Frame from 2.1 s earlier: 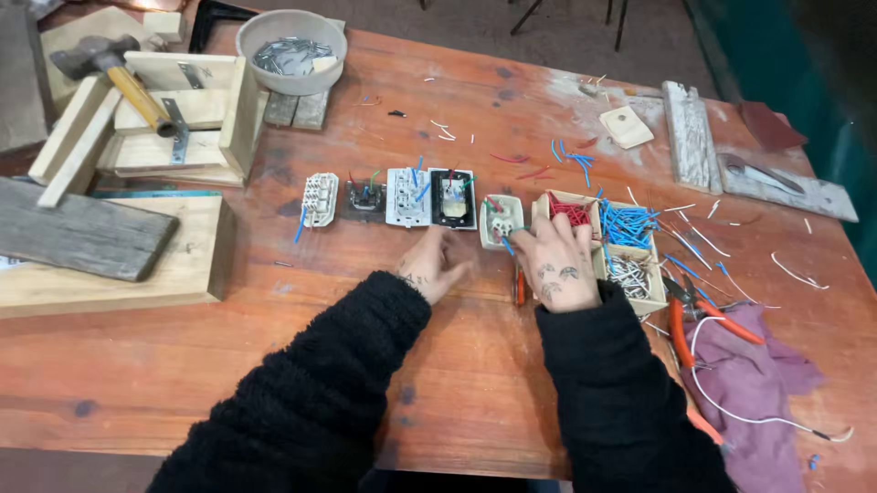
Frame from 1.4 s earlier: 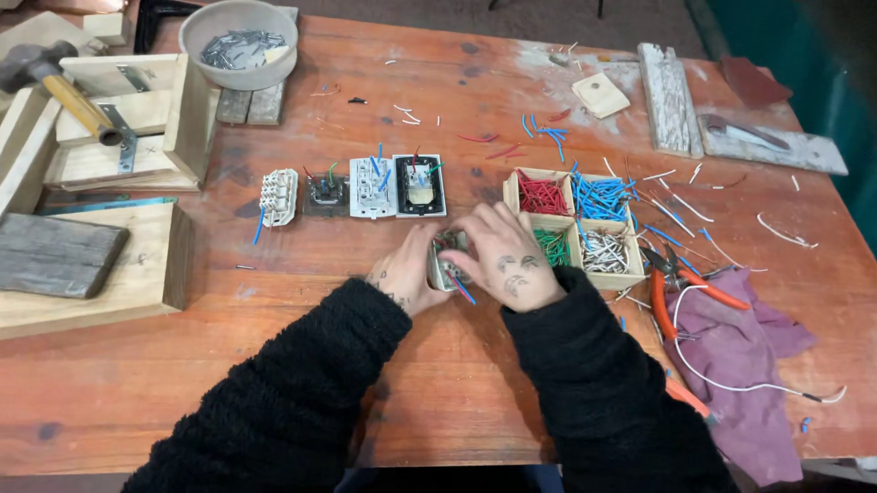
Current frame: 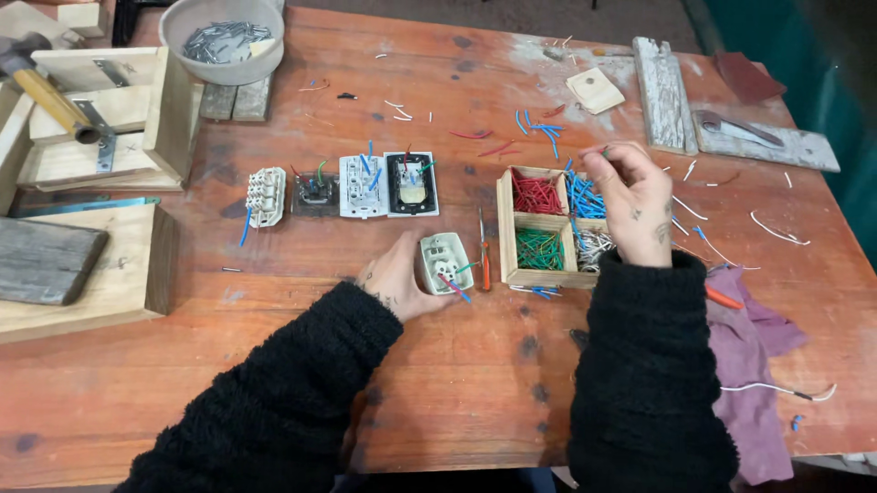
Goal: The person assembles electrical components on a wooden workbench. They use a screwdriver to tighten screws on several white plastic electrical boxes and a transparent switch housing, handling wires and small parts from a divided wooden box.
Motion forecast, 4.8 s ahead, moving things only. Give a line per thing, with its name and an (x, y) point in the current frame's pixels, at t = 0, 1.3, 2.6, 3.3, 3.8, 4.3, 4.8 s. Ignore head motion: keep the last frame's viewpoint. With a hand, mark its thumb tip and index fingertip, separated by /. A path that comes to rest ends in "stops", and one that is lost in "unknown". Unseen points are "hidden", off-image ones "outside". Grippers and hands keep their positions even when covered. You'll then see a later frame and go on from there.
cream plastic socket box: (445, 263) (439, 247) (419, 233) (430, 241) (428, 242) (435, 251) (436, 248)
short blue wire: (459, 292) (457, 283) (443, 257) hidden hidden hidden hidden
short red wire: (449, 283) (445, 273) (428, 250) (438, 262) (437, 267) (633, 151) hidden
left hand: (457, 298)/(430, 232) (455, 286)/(427, 211) (452, 263)/(407, 202) (450, 278)/(413, 210) (444, 281)/(415, 211) (453, 284)/(424, 219) (453, 283)/(422, 212)
right hand: (593, 153)/(587, 155) (461, 261)/(467, 257) (452, 272)/(442, 252) (606, 196)/(612, 183) (442, 284)/(444, 269) (641, 169)/(632, 160) (539, 245)/(542, 201)

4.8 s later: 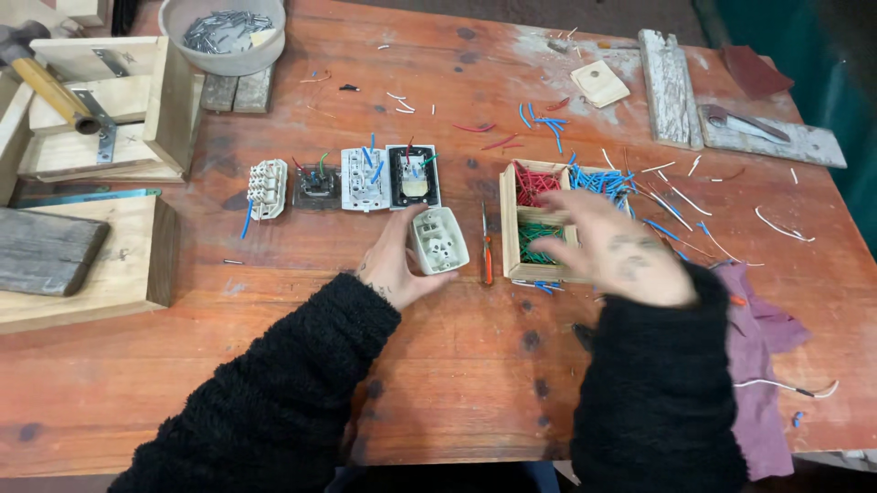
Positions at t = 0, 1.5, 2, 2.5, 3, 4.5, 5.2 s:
cream plastic socket box: (438, 241) (464, 166) stops
black switch with white faceplate: (412, 175) (412, 175) (412, 179) (415, 192) (422, 258) (425, 232) (414, 229)
orange-handled screwdriver: (486, 252) (486, 252) (475, 252) (474, 269) (569, 224) (497, 254) (474, 259)
short green wire: (429, 160) (429, 160) (429, 160) (434, 205) (440, 252) hidden hidden
short blue wire: hidden hidden hidden hidden (418, 252) (401, 231) (387, 223)
left hand: (455, 276)/(424, 204) (427, 258)/(424, 237) (446, 256)/(421, 219) (445, 252)/(418, 227) (403, 248)/(380, 249) (432, 256)/(406, 209) (425, 243)/(402, 207)
right hand: (542, 238)/(545, 194) (490, 203)/(492, 172) (463, 298)/(479, 276) (473, 310)/(485, 295) (593, 238)/(593, 227) (521, 261)/(518, 245) (490, 276)/(482, 260)

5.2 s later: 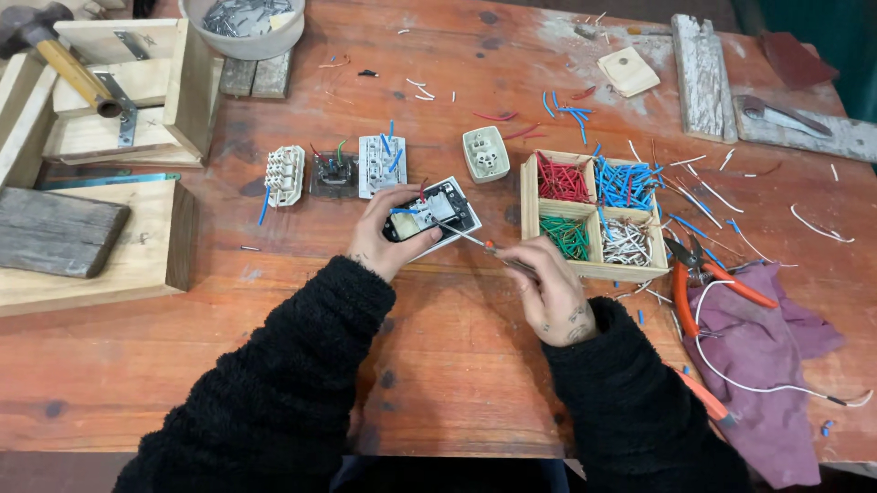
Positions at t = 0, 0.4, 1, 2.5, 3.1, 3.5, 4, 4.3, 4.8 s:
black switch with white faceplate: (432, 218) (434, 222) (434, 219) (443, 228) (439, 227) (443, 228) (438, 221) (443, 222) (448, 224)
orange-handled screwdriver: (496, 249) (501, 255) (502, 253) (503, 256) (508, 247) (508, 254) (510, 244) (515, 243) (527, 250)
short blue wire: (404, 211) (407, 212) (406, 213) (418, 220) (414, 218) (419, 220) (415, 213) (419, 215) (433, 222)
left hand: (442, 232)/(420, 195) (445, 243)/(419, 204) (442, 238)/(417, 200) (453, 244)/(428, 203) (453, 244)/(430, 204) (455, 247)/(432, 206) (451, 238)/(425, 202) (451, 242)/(427, 205) (456, 253)/(436, 201)
right hand: (509, 268)/(501, 251) (508, 268)/(502, 247) (511, 260)/(504, 241) (536, 257)/(525, 244) (539, 253)/(530, 243) (545, 255)/(534, 242) (537, 254)/(532, 240) (539, 254)/(537, 238) (546, 255)/(556, 226)

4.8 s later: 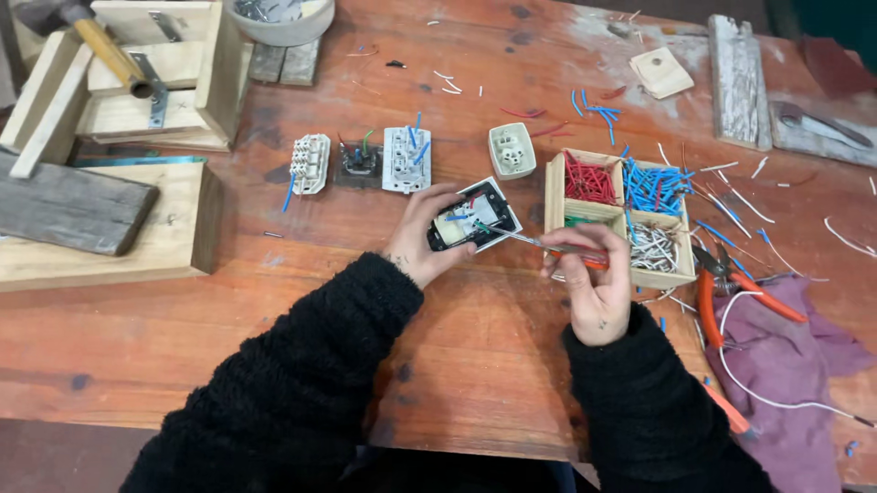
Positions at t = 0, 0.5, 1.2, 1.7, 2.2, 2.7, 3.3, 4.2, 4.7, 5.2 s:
black switch with white faceplate: (473, 219) (494, 249) (485, 235) (480, 228) (497, 240) (537, 252) (506, 321) (482, 251) (469, 238) (468, 241)
orange-handled screwdriver: (554, 249) (593, 260) (654, 275) (672, 243) (532, 313) hidden hidden (566, 270) (548, 251) (542, 253)
short green wire: (482, 229) (515, 265) hidden hidden hidden hidden hidden hidden hidden hidden
short blue wire: (458, 216) (493, 254) (478, 231) (466, 220) (472, 236) (547, 246) (514, 297) (484, 240) (471, 225) (471, 225)
left hand: (479, 249)/(461, 195) (499, 278)/(496, 222) (490, 260)/(477, 210) (484, 248)/(461, 203) (503, 266)/(467, 226) (487, 264)/(488, 242) (502, 297)/(514, 279) (475, 242)/(470, 215) (463, 228)/(458, 203) (464, 227)/(463, 206)
right hand: (574, 255)/(585, 226) (517, 277)/(521, 257) (626, 248)/(632, 245) (642, 216)/(657, 201) (495, 307)/(503, 256) (569, 267)/(564, 231) (533, 281)/(515, 256) (627, 269)/(615, 259) (590, 258)/(575, 248) (570, 262)/(560, 248)

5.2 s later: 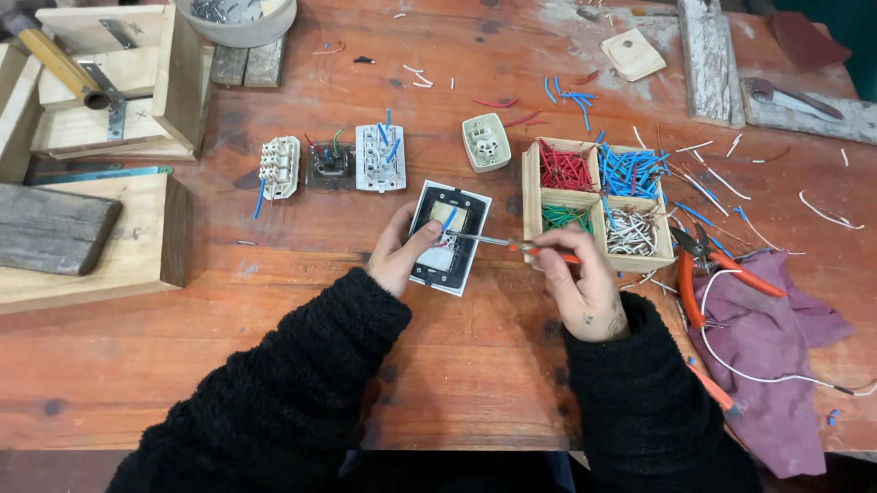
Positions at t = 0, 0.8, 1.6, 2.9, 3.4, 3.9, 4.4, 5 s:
short blue wire: (448, 220) (455, 226) (457, 225) (461, 231) stops
left hand: (441, 223)/(440, 202) (448, 231)/(449, 211) (452, 229)/(451, 213) (454, 231)/(454, 216) stops
right hand: (548, 252)/(538, 239) (563, 256)/(554, 238) (569, 255)/(558, 242) (575, 251)/(565, 236) (576, 245)/(566, 232) (574, 250)/(561, 238) (568, 254)/(565, 234) (567, 253)/(565, 231)

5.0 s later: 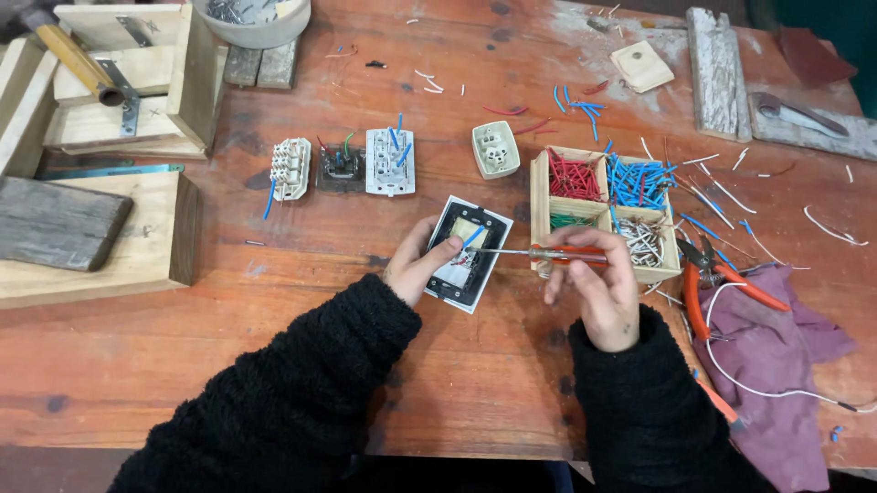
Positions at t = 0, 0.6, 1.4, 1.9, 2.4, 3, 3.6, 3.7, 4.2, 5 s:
black switch with white faceplate: (466, 253) (486, 276) (470, 261) (470, 258) (458, 245) (443, 233) (452, 239) (454, 243) (443, 232) (457, 244)
orange-handled screwdriver: (543, 252) (545, 298) (644, 260) (617, 228) (545, 255) (525, 256) (530, 270) (532, 273) (519, 267) (565, 305)
short blue wire: (473, 237) (501, 288) hidden hidden hidden hidden hidden hidden hidden hidden
left hand: (467, 239)/(465, 222) (495, 282)/(482, 241) (471, 246)/(464, 229) (468, 245)/(464, 229) (457, 237)/(447, 218) (444, 227)/(431, 204) (450, 232)/(441, 206) (453, 234)/(445, 207) (441, 229)/(428, 196) (478, 261)/(444, 220)
right hand: (577, 261)/(575, 239) (514, 292)/(507, 284) (672, 219)/(658, 207) (654, 229)/(645, 210) (585, 259)/(581, 246) (545, 267)/(538, 253) (547, 286)/(543, 277) (560, 284)/(557, 277) (530, 279)/(524, 256) (533, 301)/(551, 268)

